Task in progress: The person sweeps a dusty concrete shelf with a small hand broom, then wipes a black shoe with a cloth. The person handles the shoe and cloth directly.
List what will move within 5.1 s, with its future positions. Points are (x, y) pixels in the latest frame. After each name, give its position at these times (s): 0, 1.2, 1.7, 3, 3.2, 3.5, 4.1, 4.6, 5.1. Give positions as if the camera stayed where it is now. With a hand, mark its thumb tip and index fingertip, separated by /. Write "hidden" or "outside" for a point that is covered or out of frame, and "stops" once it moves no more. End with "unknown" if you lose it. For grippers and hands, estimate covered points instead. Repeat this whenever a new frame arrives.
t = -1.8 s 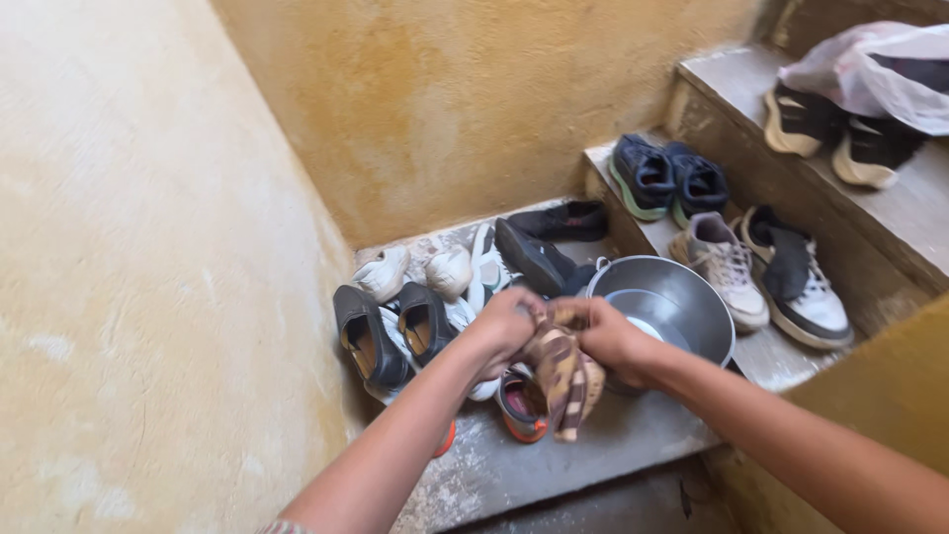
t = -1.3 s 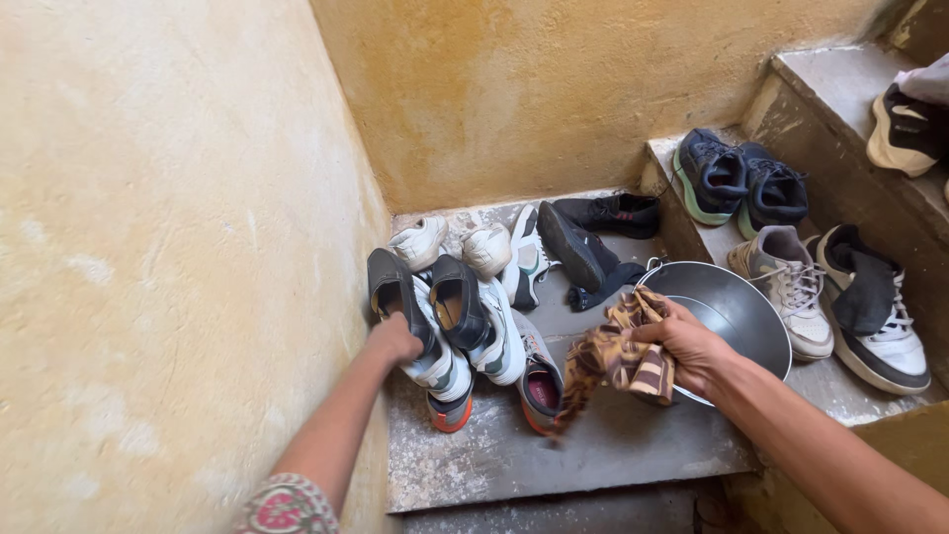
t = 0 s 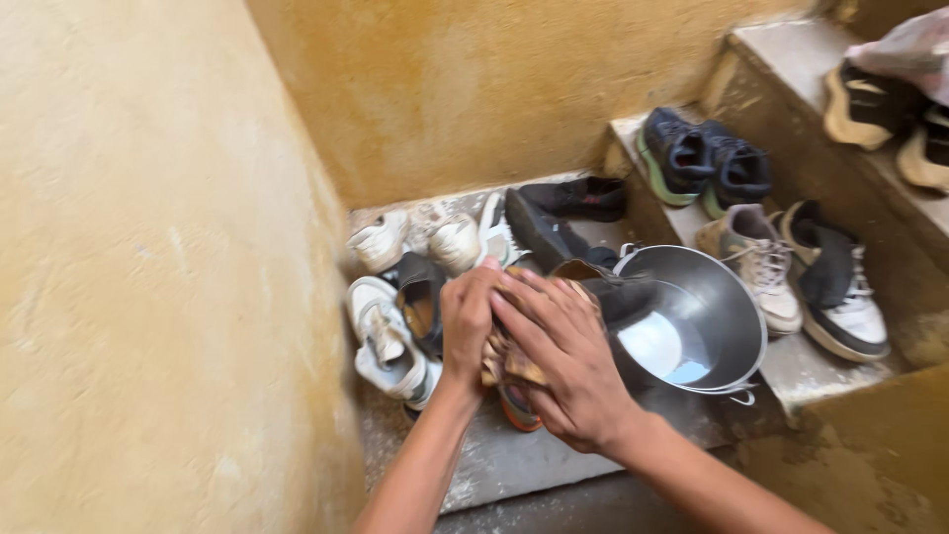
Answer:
brown patterned cloth: (512, 356) (551, 353) (602, 312) (569, 281) (538, 345) (586, 319) (531, 369) (543, 354) (519, 362)
black leather loafer: (581, 297) (578, 326) (563, 322) (538, 330) (552, 328) (539, 353) (499, 412) (481, 397) (478, 401)
left hand: (491, 263)/(506, 300) (513, 312)/(525, 359) (625, 415)/(583, 432) (493, 294)/(540, 273) (482, 308)/(544, 293) (475, 345)/(524, 320) (577, 390)/(562, 356) (554, 405)/(549, 353) (550, 408)/(548, 360)
right hand: (518, 370)/(509, 304) (559, 392)/(538, 333) (586, 322)/(585, 320) (572, 273)/(556, 219) (565, 343)/(543, 282) (585, 348)/(586, 271) (561, 365)/(533, 316) (572, 360)/(540, 303) (560, 368)/(529, 315)

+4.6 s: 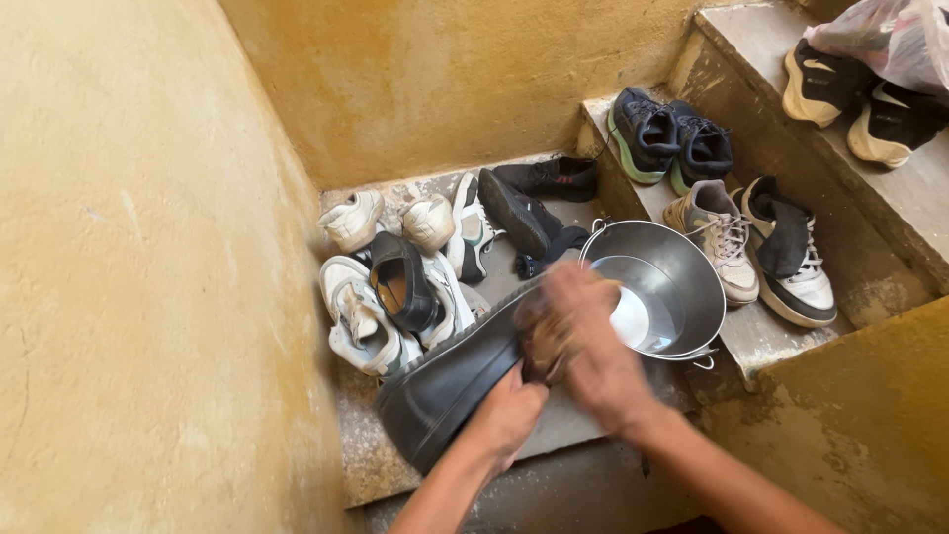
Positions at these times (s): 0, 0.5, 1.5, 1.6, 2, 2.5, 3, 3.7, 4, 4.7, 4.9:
brown patterned cloth: (546, 335) (521, 338) (493, 371) (505, 422) (523, 298) (593, 347) (559, 336) (526, 318) (561, 341) (475, 411) (504, 338)
black leather loafer: (477, 363) (473, 362) (495, 316) (496, 301) (523, 329) (484, 373) (523, 345) (540, 367) (522, 310) (477, 342) (475, 380)
left hand: (546, 388)/(551, 337) (542, 389)/(549, 344) (460, 302)/(512, 309) (444, 299)/(478, 291) (469, 301)/(495, 284) (530, 411)/(522, 411) (551, 396)/(544, 369) (522, 310)/(558, 304) (480, 312)/(518, 307) (410, 317)/(485, 334) (457, 308)/(459, 371)
right hand: (573, 347)/(554, 285) (561, 353)/(540, 294) (529, 393)/(508, 332) (547, 430)/(506, 379) (552, 313)/(550, 256) (619, 359)/(590, 320) (563, 358)/(569, 289) (529, 339)/(520, 290) (568, 364)/(565, 299) (491, 402)/(465, 360) (505, 329)/(506, 324)

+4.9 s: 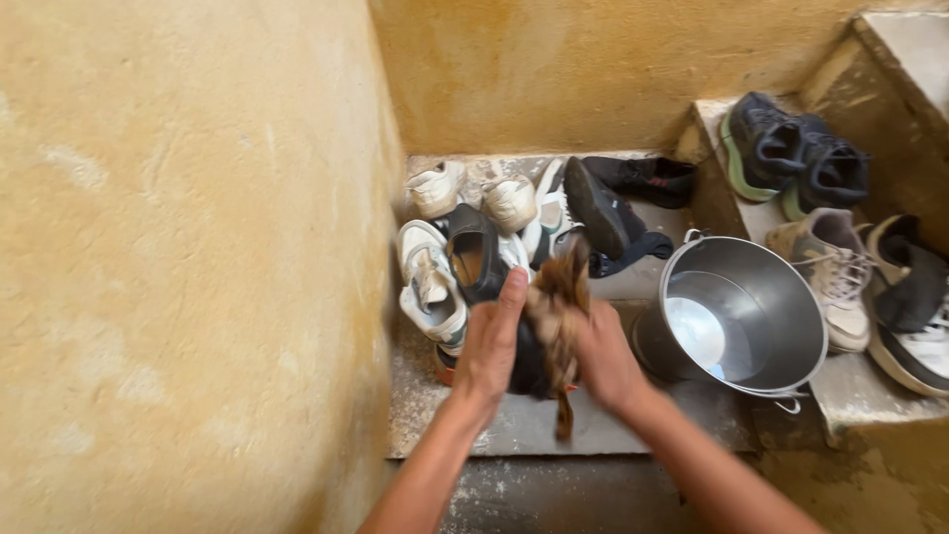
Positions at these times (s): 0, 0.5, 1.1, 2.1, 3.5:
brown patterned cloth: (558, 319) (529, 336) (631, 292) (600, 288) (615, 292)
black leather loafer: (525, 356) (510, 370) (538, 351) (501, 349) (527, 391)
left hand: (520, 279)/(508, 344) (509, 302)/(524, 331) (579, 347)/(561, 380) (454, 301)/(492, 306) (456, 319)/(518, 336)
right hand: (562, 310)/(560, 305) (535, 346)/(501, 296) (647, 281)/(628, 264) (630, 253)/(591, 243) (646, 286)/(633, 260)

